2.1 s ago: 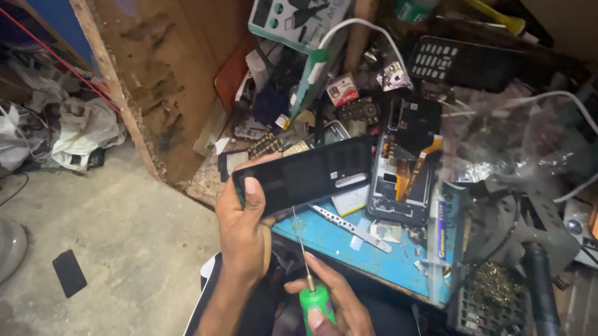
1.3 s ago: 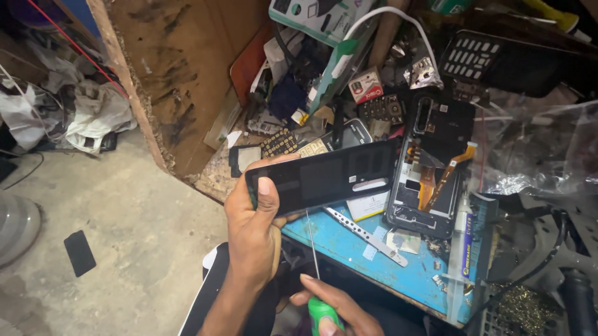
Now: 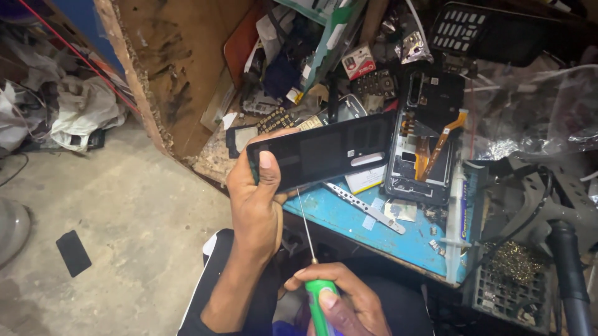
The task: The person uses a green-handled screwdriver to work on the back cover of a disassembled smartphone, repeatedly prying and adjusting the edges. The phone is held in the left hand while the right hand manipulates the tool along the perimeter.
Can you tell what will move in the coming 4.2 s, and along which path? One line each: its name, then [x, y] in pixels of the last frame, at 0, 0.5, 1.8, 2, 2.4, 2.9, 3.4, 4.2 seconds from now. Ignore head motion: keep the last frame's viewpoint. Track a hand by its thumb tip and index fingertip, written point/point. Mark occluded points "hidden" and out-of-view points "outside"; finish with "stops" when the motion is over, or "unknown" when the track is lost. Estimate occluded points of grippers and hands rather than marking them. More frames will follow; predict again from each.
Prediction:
green-handled screwdriver: [320, 290] [312, 292] [318, 282] [323, 283] [324, 288] [325, 286] [331, 285] [330, 280]
right hand: [329, 295]/[304, 278] [319, 296]/[295, 279] [324, 284]/[301, 270] [329, 285]/[305, 274] [329, 289]/[306, 276] [332, 289]/[310, 272] [335, 289]/[316, 273] [337, 287]/[313, 267]

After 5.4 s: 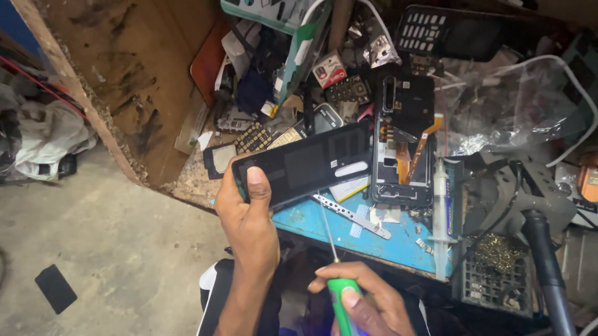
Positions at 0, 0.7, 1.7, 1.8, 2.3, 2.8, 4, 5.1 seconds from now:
black smartphone back cover: [303, 166] [303, 171] [312, 168] [326, 158] [343, 113] [343, 95] [342, 102] [344, 102]
green-handled screwdriver: [342, 287] [341, 290] [343, 296] [352, 290] [362, 243] [360, 238] [363, 256] [351, 258]
left hand: [257, 166]/[267, 157] [257, 171]/[269, 162] [250, 167]/[270, 151] [264, 150]/[287, 140] [293, 102]/[306, 89] [291, 85]/[305, 85] [292, 89]/[305, 93] [295, 89]/[306, 91]
right hand: [351, 295]/[326, 276] [351, 296]/[325, 269] [350, 305]/[330, 275] [360, 300]/[335, 269] [371, 249]/[346, 220] [365, 241]/[350, 226] [367, 260]/[347, 239] [353, 270]/[339, 245]

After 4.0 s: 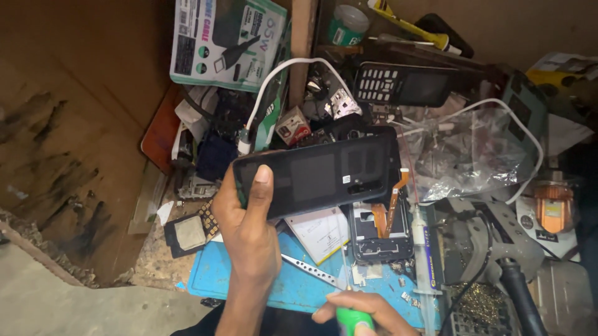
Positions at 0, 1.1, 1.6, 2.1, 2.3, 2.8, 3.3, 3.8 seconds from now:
black smartphone back cover: [314, 175] [317, 177] [295, 173] [312, 179] [314, 180] [315, 178] stops
green-handled screwdriver: [352, 317] [340, 317] [329, 322] [351, 317] [353, 314] [358, 317] [372, 312] [373, 315]
left hand: [263, 170]/[276, 167] [266, 171]/[276, 166] [237, 176]/[246, 163] [261, 176]/[273, 175] [270, 171]/[279, 174] [265, 172]/[274, 170] [262, 172]/[274, 170] [255, 173]/[266, 170]
right hand: [358, 324]/[333, 299] [344, 332]/[326, 304] [316, 314]/[301, 311] [356, 323]/[331, 299] [360, 323]/[335, 298] [367, 320]/[339, 298] [381, 320]/[357, 294] [379, 324]/[355, 296]

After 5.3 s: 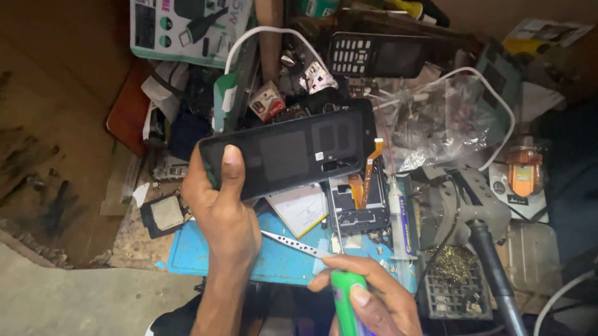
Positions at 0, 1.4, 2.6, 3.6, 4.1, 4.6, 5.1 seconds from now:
right hand: [363, 293]/[333, 264] [360, 291]/[340, 266] [350, 284]/[332, 266] stops

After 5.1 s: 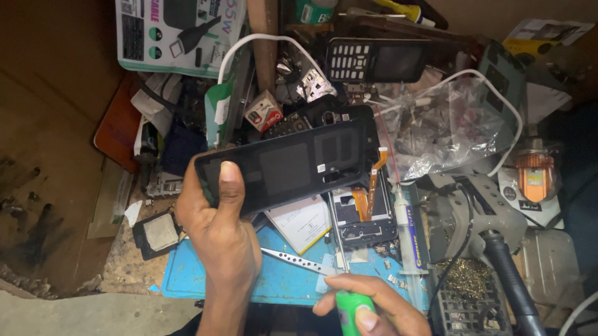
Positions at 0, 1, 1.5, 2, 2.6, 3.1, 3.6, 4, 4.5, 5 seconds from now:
green-handled screwdriver: [353, 301] [351, 300] [351, 302] [351, 301] [351, 302] [351, 302] [349, 304] [345, 306] [338, 310] [337, 311]
right hand: [359, 303]/[339, 282] [358, 305]/[335, 282] [357, 300]/[335, 281] [357, 306]/[337, 283] [356, 300]/[336, 281] [357, 302]/[337, 282] [351, 306]/[331, 285] [349, 306]/[329, 288] [341, 311]/[319, 293] [342, 313]/[320, 294]

